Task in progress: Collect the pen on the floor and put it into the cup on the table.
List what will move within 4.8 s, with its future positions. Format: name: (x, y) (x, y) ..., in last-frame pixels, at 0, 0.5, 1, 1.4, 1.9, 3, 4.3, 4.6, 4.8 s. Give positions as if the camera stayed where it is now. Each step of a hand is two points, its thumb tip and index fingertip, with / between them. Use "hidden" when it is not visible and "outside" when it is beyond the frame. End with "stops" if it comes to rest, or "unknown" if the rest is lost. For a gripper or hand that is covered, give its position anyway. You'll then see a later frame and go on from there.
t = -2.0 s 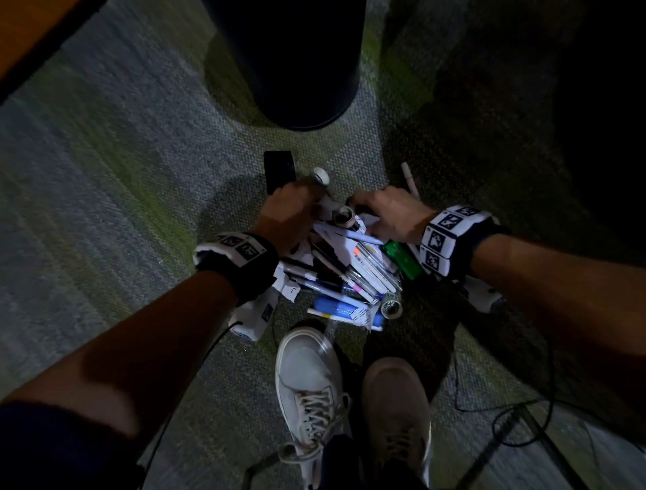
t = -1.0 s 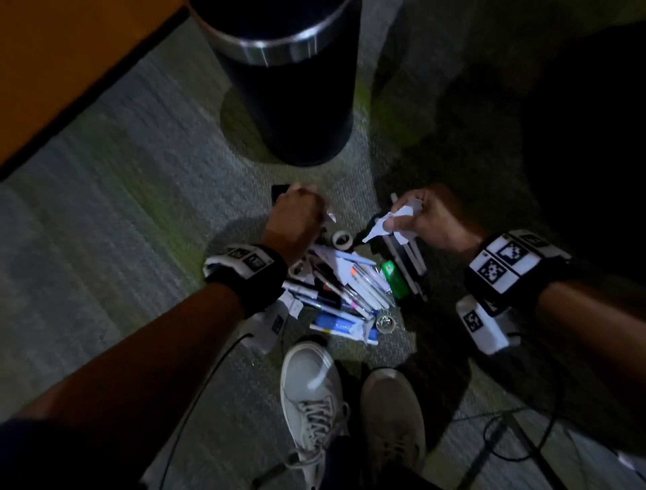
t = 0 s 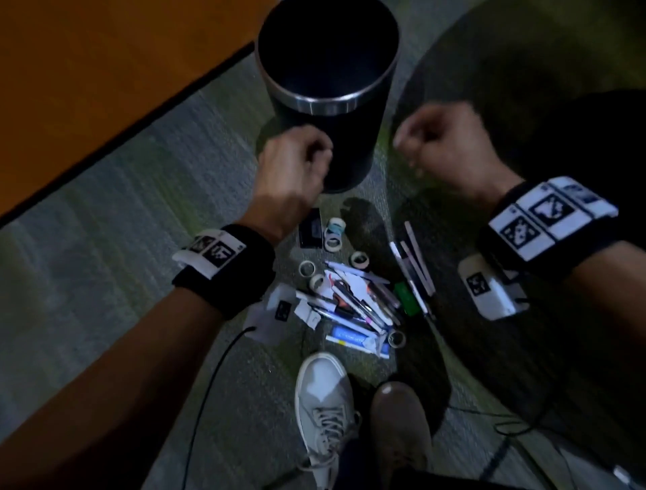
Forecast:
large wad of torn white paper: hidden hidden hidden hidden hidden (404, 279) hidden (397, 290) (385, 334)
left hand: (325, 151)/(331, 149) (352, 293)/(354, 288) (361, 291)/(357, 271) (345, 275)/(343, 272) (349, 279)/(344, 284) (362, 288)/(366, 289) (370, 278)/(370, 280) (351, 291)/(357, 290) (341, 323)/(346, 322)
right hand: (398, 140)/(397, 141) (376, 284)/(376, 276) (400, 293)/(407, 288) (381, 304)/(367, 298) (382, 299)/(364, 279) (403, 284)/(398, 280) (408, 297)/(398, 302) (399, 293)/(402, 293) (390, 335)/(393, 335)

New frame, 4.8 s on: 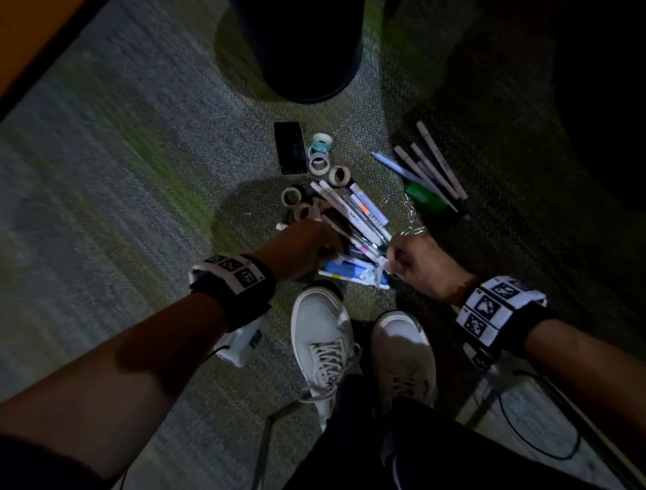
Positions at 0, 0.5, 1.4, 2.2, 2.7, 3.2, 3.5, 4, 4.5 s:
small wad of torn white paper: (300, 251) (295, 251) (300, 217) (306, 219) (315, 225) (266, 96) outside hidden hidden
large wad of torn white paper: (384, 263) (368, 275) (347, 207) (340, 197) (365, 178) (373, 109) outside hidden hidden
left hand: (333, 254)/(338, 253) (287, 263)/(282, 256) (293, 219)/(303, 210) (302, 220)/(305, 203) (300, 234)/(301, 227) (264, 79)/(260, 92) outside outside (353, 201)/(356, 213)
right hand: (389, 263)/(392, 263) (379, 281)/(369, 279) (349, 210)/(352, 213) (339, 195)/(341, 190) (367, 178)/(367, 179) (372, 103)/(376, 101) outside outside (446, 216)/(444, 223)

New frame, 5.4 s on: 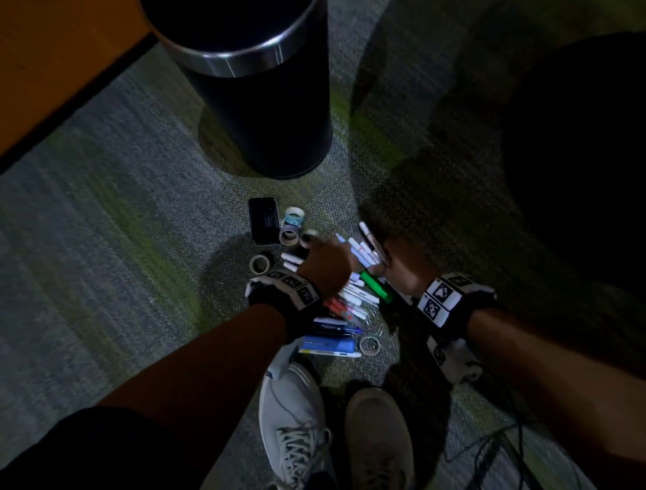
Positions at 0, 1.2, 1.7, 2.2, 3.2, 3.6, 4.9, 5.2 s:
bunch of white and lavender pens: (358, 252) (383, 262) (289, 221) (285, 227) hidden hidden hidden hidden
bunch of white pens with an orange-marked one: (358, 291) (358, 291) (334, 275) (311, 267) hidden hidden hidden hidden
bunch of pale pink-grey pens: (376, 245) (428, 236) hidden hidden hidden hidden hidden hidden
left hand: (337, 276)/(339, 271) (357, 268)/(358, 257) (306, 222)/(302, 231) (297, 237)/(298, 232) unknown
right hand: (371, 268)/(382, 254) (414, 246)/(418, 249) (347, 280)/(358, 275) (337, 277)/(337, 259) unknown

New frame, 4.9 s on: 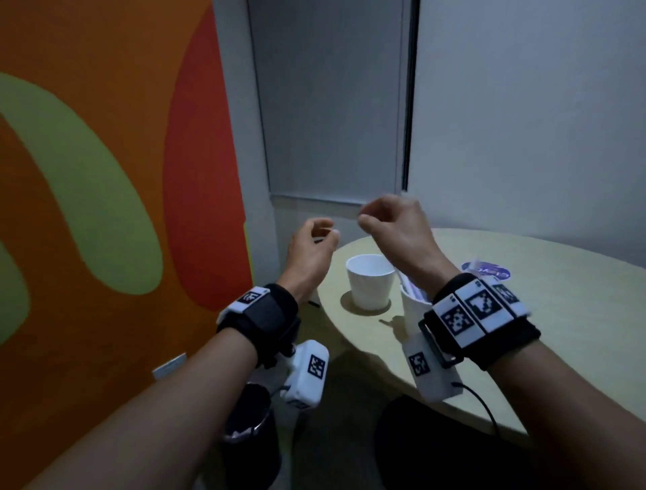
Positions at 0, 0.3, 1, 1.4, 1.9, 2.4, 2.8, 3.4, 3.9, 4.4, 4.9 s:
bunch of blue and black-capped pens: outside outside outside outside outside outside outside outside (227, 347) (326, 228) (398, 226)
bunch of dark pens: hidden hidden outside outside outside outside outside outside (285, 383) (407, 231) (438, 236)
long white pen: hidden hidden outside outside outside outside outside outside (297, 350) (428, 204) (457, 217)
left hand: (338, 230)/(335, 224) (242, 364)/(249, 372) outside outside outside outside outside outside (236, 346)/(239, 340) (333, 214)/(332, 217) (407, 217)/(405, 223)
right hand: (362, 218)/(357, 215) (241, 354)/(241, 363) outside outside outside outside outside outside (278, 373)/(274, 372) (401, 224)/(398, 224) (433, 236)/(436, 235)

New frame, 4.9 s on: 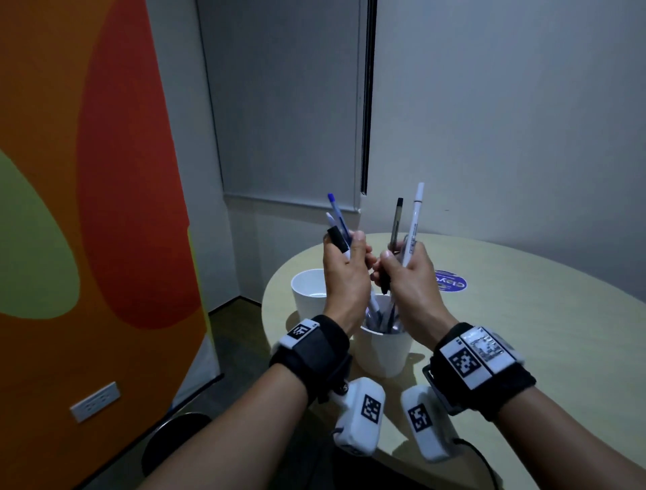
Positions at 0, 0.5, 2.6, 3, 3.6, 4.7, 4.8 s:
bunch of blue and black-capped pens: (345, 242) (390, 313) stops
bunch of dark pens: (392, 253) (407, 315) stops
long white pen: (412, 232) (411, 453) hidden outside outside outside outside
left hand: (356, 232)/(355, 238) (377, 261)/(369, 244) outside outside outside outside outside
right hand: (386, 252)/(390, 251) (399, 270)/(397, 254) unknown

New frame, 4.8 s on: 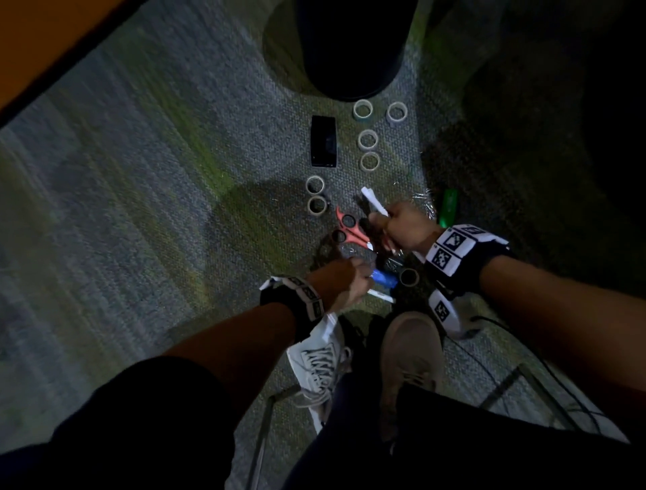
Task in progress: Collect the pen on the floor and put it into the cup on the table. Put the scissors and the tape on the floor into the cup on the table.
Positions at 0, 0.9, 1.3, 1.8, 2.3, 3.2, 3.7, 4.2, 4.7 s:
long white pen: (376, 203) (448, 185) outside hidden hidden hidden hidden hidden hidden
blue highlighter: (381, 278) (370, 214) outside hidden hidden hidden hidden hidden hidden
green highlighter: (448, 207) (443, 200) outside hidden hidden hidden hidden hidden hidden
thin white pen with yellow band: (380, 296) (372, 216) hidden hidden hidden hidden hidden hidden hidden
left hand: (358, 280)/(354, 282) (360, 229)/(357, 220) outside unknown
right hand: (369, 216)/(381, 227) (426, 207)/(442, 211) outside unknown

